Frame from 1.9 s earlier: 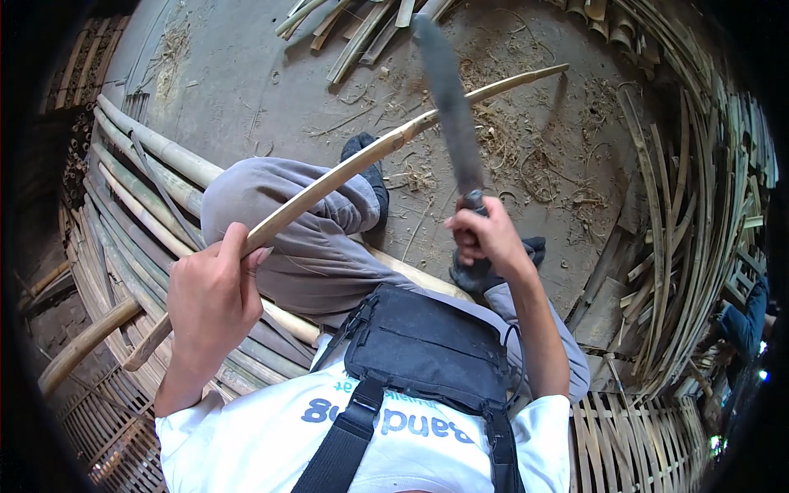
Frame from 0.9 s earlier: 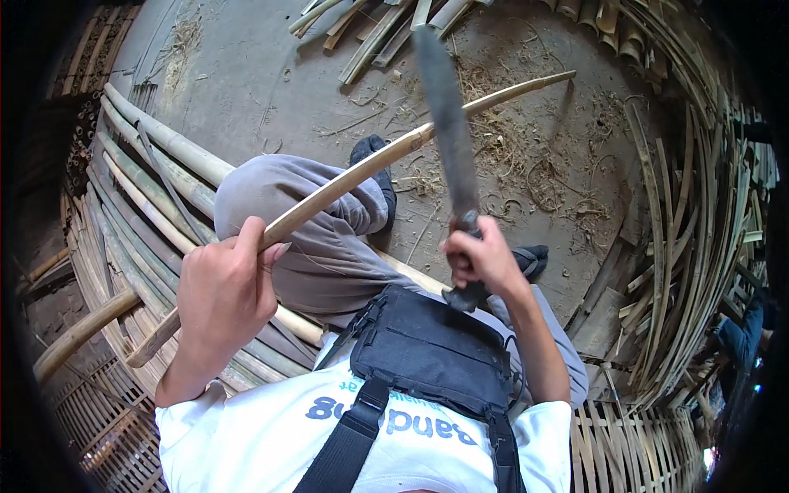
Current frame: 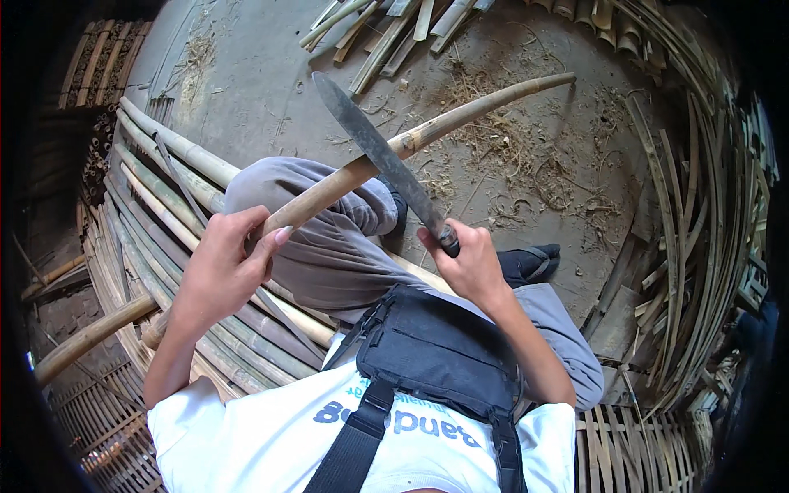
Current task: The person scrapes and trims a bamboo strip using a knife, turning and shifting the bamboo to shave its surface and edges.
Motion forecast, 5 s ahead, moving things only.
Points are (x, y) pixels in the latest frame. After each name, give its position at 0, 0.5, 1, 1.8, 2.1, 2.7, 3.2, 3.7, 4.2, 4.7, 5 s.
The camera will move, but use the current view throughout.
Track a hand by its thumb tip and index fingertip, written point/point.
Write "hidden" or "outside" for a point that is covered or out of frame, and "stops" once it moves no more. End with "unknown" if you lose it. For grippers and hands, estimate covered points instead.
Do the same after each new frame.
long bamboo strip: (351, 175) (349, 174) (406, 207) (439, 195) (442, 188) (441, 187) (439, 193) (435, 194) (416, 205) (425, 214) (427, 215)
large knife with dark handle: (392, 170) (394, 155) (404, 185) (468, 188) (500, 157) (485, 181) (467, 198) (480, 185) (445, 203) (454, 219) (455, 232)
left hand: (288, 230)/(268, 254) (280, 232)/(270, 253) (371, 268)/(362, 266) (394, 276)/(395, 265) (390, 279)/(393, 263) (396, 267)/(390, 261) (398, 265)/(394, 258) (395, 265)/(389, 259) (352, 292)/(361, 271) (349, 295)/(360, 283) (353, 293)/(366, 284)
right hand: (425, 234)/(446, 243) (434, 227)/(441, 228) (469, 239)/(475, 233) (514, 244)/(518, 241) (519, 224)/(521, 223) (510, 228)/(515, 229) (503, 248)/(508, 247) (503, 243)/(507, 236) (499, 247)/(503, 239) (501, 276)/(504, 271) (504, 279)/(506, 273)

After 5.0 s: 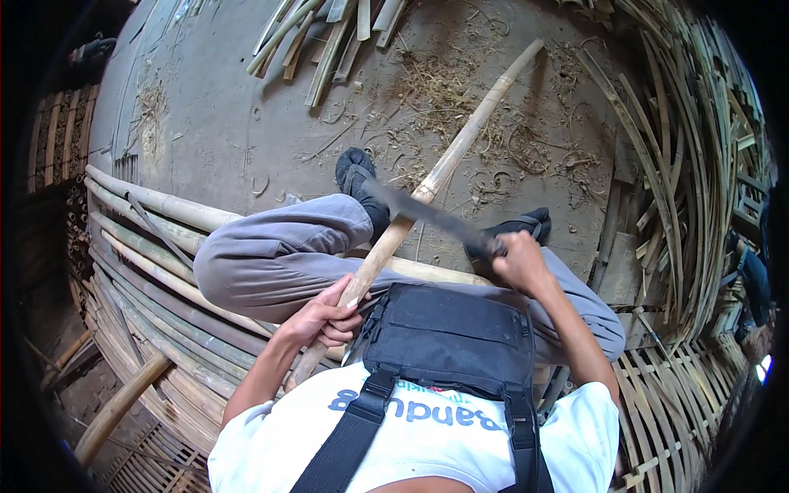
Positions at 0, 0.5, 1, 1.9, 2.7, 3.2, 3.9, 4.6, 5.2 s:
long bamboo strip: (411, 212) (413, 198) (421, 200) (419, 202) (417, 207) (424, 203) (431, 203) (448, 192) (443, 189)
large knife with dark handle: (441, 221) (442, 201) (454, 187) (455, 179) (457, 175) (458, 166) (432, 196) (494, 148) (477, 162)
left hand: (357, 305)/(367, 293) (355, 283)/(373, 281) (379, 294)/(386, 281) (387, 294)/(390, 280) (389, 296)/(391, 273) (390, 286)/(388, 261) (396, 288)/(388, 256) (404, 291)/(392, 253) (401, 281)/(395, 248)
right hand: (500, 255)/(500, 248) (489, 250)/(486, 244) (507, 233)/(507, 228) (503, 232)/(507, 231) (505, 223)/(512, 223) (504, 218)/(504, 216) (506, 218)/(502, 213) (519, 217)/(521, 219) (516, 220)/(519, 222)

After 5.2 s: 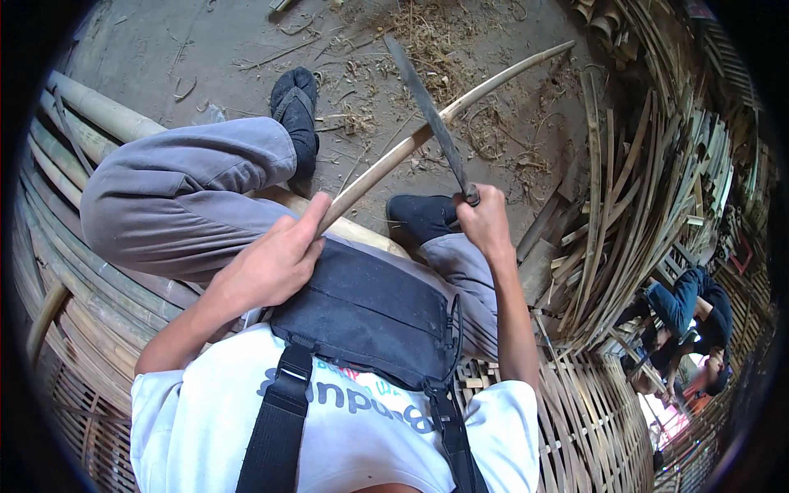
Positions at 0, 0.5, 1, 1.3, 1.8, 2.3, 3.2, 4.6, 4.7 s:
long bamboo strip: (401, 152) (403, 153) (407, 156) (406, 155) (401, 148) (412, 140) (402, 155) (376, 132) (354, 125)
large knife with dark handle: (439, 128) (473, 126) (426, 144) (425, 138) (379, 149) (465, 125) (417, 162) (489, 127) (437, 119)
left hand: (322, 247)/(322, 204) (322, 249)/(321, 213) (327, 250)/(325, 215) (318, 246)/(318, 210) (324, 253)/(326, 229) (314, 256)/(312, 236) (323, 247)/(321, 241) (243, 248)/(246, 227) (210, 247)/(214, 226)
right hand: (459, 204)/(461, 205) (470, 193)/(469, 191) (458, 202)/(461, 203) (459, 202)/(461, 205) (443, 206)/(445, 204) (468, 197)/(468, 200) (452, 225)/(454, 223) (474, 181)/(476, 180) (465, 177)/(468, 179)

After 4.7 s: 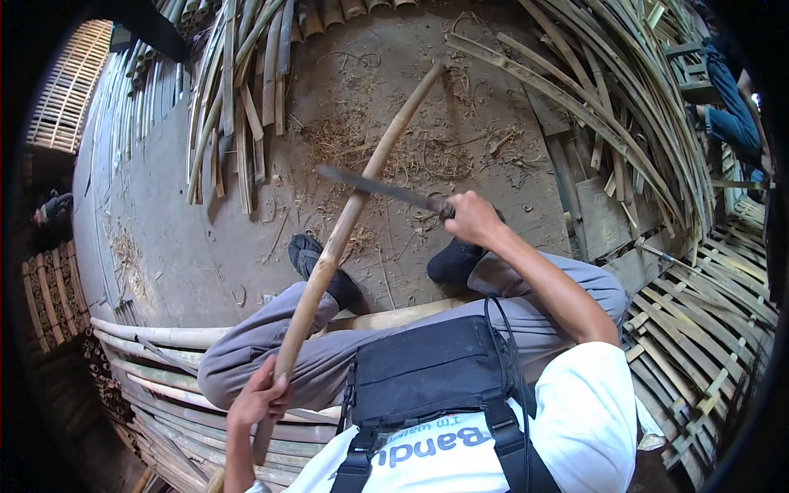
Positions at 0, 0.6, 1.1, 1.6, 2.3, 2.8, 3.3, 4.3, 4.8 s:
long bamboo strip: (333, 251) (326, 245) (337, 246) (346, 253) (339, 231) (344, 228) (350, 224) (337, 231) (220, 270)
large knife with dark handle: (394, 192) (415, 159) (446, 129) (430, 148) (423, 142) (419, 151) (466, 93) (467, 115) (418, 161)
left hand: (292, 378)/(292, 366) (277, 379)/(280, 360) (282, 383)/(282, 367) (290, 391)/(281, 372) (261, 378)/(273, 387) (256, 381)/(267, 393) (259, 386)/(271, 396) (276, 381)/(275, 381) (125, 423)/(114, 396)
right hand: (452, 210)/(459, 207) (455, 187)/(463, 186) (465, 163)/(470, 163) (480, 163)/(488, 163) (452, 175)/(459, 178) (459, 171)/(466, 174) (488, 119)/(497, 122) (479, 141)/(487, 149) (429, 184)/(439, 188)

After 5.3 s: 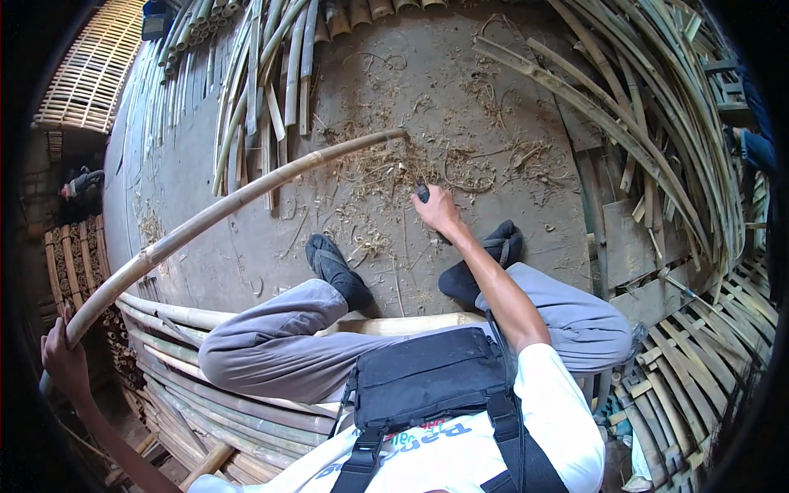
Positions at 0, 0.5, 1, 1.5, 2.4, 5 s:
long bamboo strip: (197, 223) (205, 216) (219, 209) (241, 221) (239, 229) hidden
large knife with dark handle: (415, 173) (431, 171) (409, 167) (408, 174) (417, 173) (410, 189)
left hand: (62, 333)/(57, 316) (67, 325)/(61, 309) (70, 320)/(66, 314) (85, 329)/(80, 320) (81, 332)/(73, 319) unknown
right hand: (416, 195)/(427, 200) (434, 201)/(442, 203) (428, 206)/(436, 208) (424, 216)/(431, 217) (431, 212)/(437, 216) (423, 222)/(428, 231)

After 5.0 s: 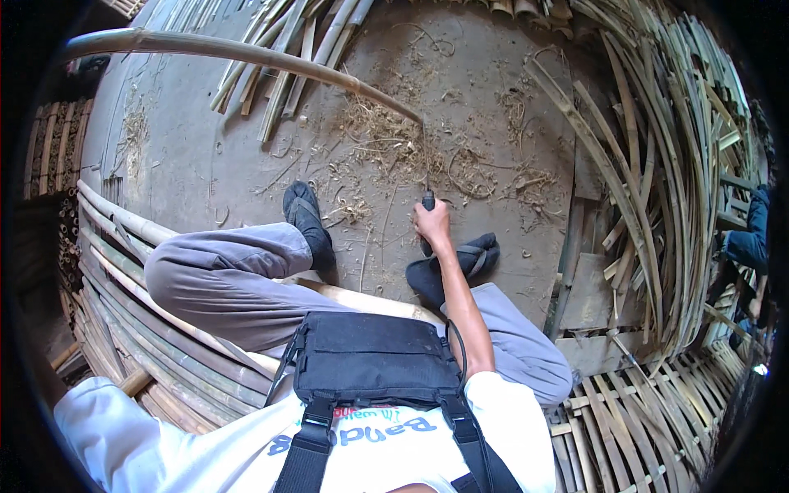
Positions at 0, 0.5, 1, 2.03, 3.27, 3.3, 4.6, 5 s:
long bamboo strip: hidden hidden hidden (239, 120) (237, 136) (236, 136) (264, 154) (270, 152)
large knife with dark handle: (427, 173) (440, 184) (427, 169) (426, 173) (423, 163) (426, 163) (433, 176) (442, 162)
right hand: (425, 208)/(427, 218) (426, 217)/(427, 225) (420, 210)/(423, 217) (411, 217)/(418, 221) (412, 205)/(417, 209) (413, 205)/(418, 209) (426, 196)/(420, 216) (437, 178)/(430, 199)

